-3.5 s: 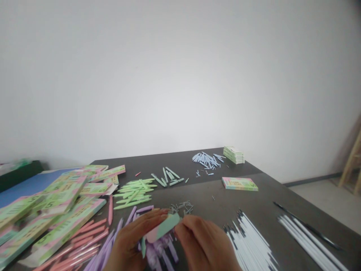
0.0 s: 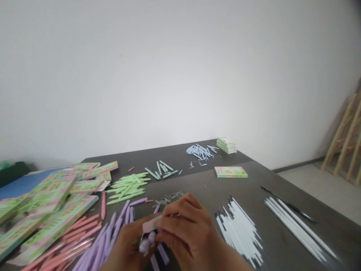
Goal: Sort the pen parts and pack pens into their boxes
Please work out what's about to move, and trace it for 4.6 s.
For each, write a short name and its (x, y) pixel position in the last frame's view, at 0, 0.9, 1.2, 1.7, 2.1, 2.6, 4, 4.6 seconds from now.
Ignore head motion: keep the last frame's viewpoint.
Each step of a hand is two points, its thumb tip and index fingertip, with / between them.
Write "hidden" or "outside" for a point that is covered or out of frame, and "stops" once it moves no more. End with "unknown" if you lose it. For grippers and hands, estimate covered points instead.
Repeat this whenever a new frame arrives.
pastel green and pink pen box: (151, 226) (155, 226) (154, 228) (157, 228) (156, 230) (144, 229) (149, 242) (149, 246)
left hand: (161, 236)/(164, 235) (156, 241)/(172, 221) (158, 244)/(171, 227) (161, 247)/(173, 226) (159, 237)/(167, 216) (149, 225)/(142, 200) (148, 217)/(148, 209) (164, 247)/(168, 238)
right hand: (163, 233)/(154, 230) (163, 236)/(155, 234) (154, 264)/(149, 242) (151, 261)/(152, 240) (164, 239)/(160, 215) (163, 222)/(159, 203) (160, 217)/(158, 210) (158, 224)/(151, 216)

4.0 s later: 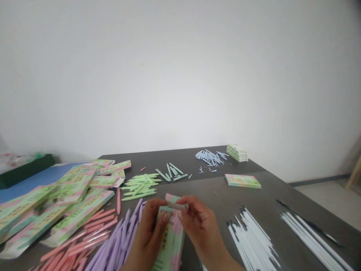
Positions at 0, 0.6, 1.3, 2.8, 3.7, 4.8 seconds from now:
pastel green and pink pen box: (170, 237) (169, 240) (167, 243) (148, 224) (172, 159) (172, 161)
left hand: (168, 213)/(166, 206) (184, 244)/(185, 237) (184, 240)/(183, 231) (152, 196)/(145, 194) (129, 193)/(130, 194) (137, 215)/(130, 221)
right hand: (180, 214)/(177, 208) (180, 220)/(172, 212) (175, 219)/(169, 214) (157, 255)/(159, 219) (177, 153)/(179, 153) (172, 247)/(169, 239)

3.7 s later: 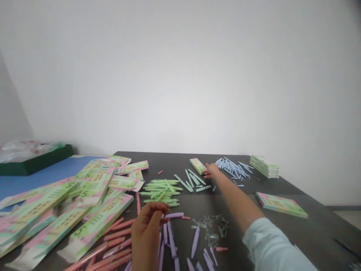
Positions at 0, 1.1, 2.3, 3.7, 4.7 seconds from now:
pastel green and pink pen box: (199, 166) (206, 169) stops
purple pen barrel: hidden (164, 228) (167, 226) (185, 257) (192, 238)
purple pen with clear clip: (191, 266) (191, 266) (191, 266) outside (214, 258)
left hand: (166, 209)/(166, 210) (167, 233)/(159, 241) (175, 232)/(167, 247) (185, 246)/(192, 233) (204, 258)/(191, 229)
right hand: (203, 160)/(204, 159) outside outside outside outside/(216, 269)

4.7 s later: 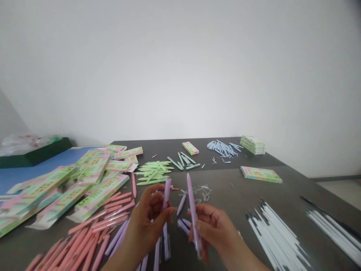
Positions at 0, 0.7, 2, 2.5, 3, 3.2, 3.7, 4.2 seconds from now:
purple pen barrel: (166, 196) (158, 199) (159, 213) (163, 230) (155, 211) (151, 211) stops
purple pen with clear clip: (193, 215) (190, 213) (191, 246) (194, 235) (180, 212) (177, 211) (173, 211) (179, 210)
left hand: (175, 208)/(166, 190) (167, 197)/(163, 218) (174, 203)/(165, 225) (181, 220)/(176, 226) (173, 202)/(171, 203) (168, 202)/(167, 202) (171, 206)/(167, 212) (177, 206)/(178, 217)
right hand: (192, 221)/(187, 217) (194, 226)/(185, 220) (194, 257)/(187, 261) (192, 245)/(188, 239) (196, 215)/(183, 235) (198, 216)/(182, 232) (193, 222)/(191, 232) (201, 207)/(198, 209)

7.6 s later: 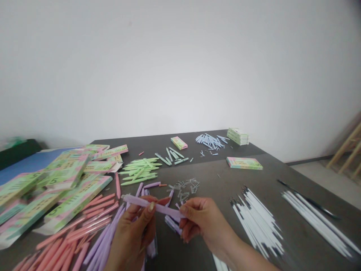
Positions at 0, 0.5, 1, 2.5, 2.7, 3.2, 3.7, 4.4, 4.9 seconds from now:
purple pen with clear clip: (154, 207) (156, 206) (158, 205) (156, 200) (156, 200) (140, 197) (151, 202) stops
purple pen tip section: hidden hidden hidden (191, 200) (191, 202) (196, 208) (197, 206) (206, 197) (206, 198)
white pen refill: hidden hidden hidden (175, 204) (174, 205) (160, 208) (164, 225) (164, 224) (168, 216)
left hand: (157, 203)/(155, 202) (159, 202)/(159, 203) (161, 200)/(160, 201) (169, 201)/(169, 216) (166, 200)/(166, 215) (148, 200)/(141, 212) (155, 207)/(146, 219) (156, 207)/(146, 220) (157, 204)/(149, 217)
right hand: (180, 205)/(180, 219) (179, 207)/(176, 208) (179, 211)/(175, 207) (186, 204)/(183, 202) (189, 204)/(185, 203) (201, 209)/(194, 207) (201, 205)/(196, 205) (210, 198)/(203, 199) (196, 198)/(191, 200)

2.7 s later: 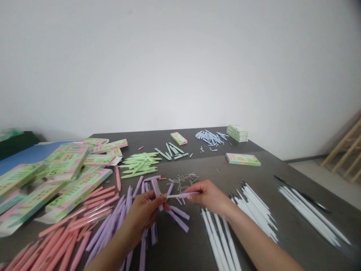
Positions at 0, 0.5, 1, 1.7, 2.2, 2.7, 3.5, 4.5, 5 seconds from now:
purple pen barrel: hidden hidden hidden hidden hidden hidden (155, 200) (168, 211) (165, 209)
purple pen with clear clip: (157, 192) (141, 189) (152, 193) (152, 193) (152, 191) (162, 194) hidden hidden hidden
purple pen tip section: (191, 194) (195, 200) (196, 198) (205, 190) (205, 190) (205, 191) (205, 191) (205, 191) hidden
white pen refill: (174, 196) (161, 199) (164, 216) (164, 215) (168, 207) (173, 208) (180, 193) (176, 209) (178, 200)
left hand: (166, 192)/(166, 206) (148, 192)/(142, 203) (156, 199)/(146, 210) (156, 198)/(146, 211) (157, 196)/(149, 208) (168, 197)/(162, 208) (165, 203)/(167, 192) (169, 217)/(178, 207) (174, 210)/(177, 204)
right hand: (189, 196)/(184, 195) (199, 201)/(193, 200) (200, 198)/(195, 198) (208, 191)/(202, 192) (195, 191)/(191, 193) (177, 212)/(171, 212) (185, 194)/(185, 193) (185, 213)/(173, 210) (185, 201)/(184, 200)

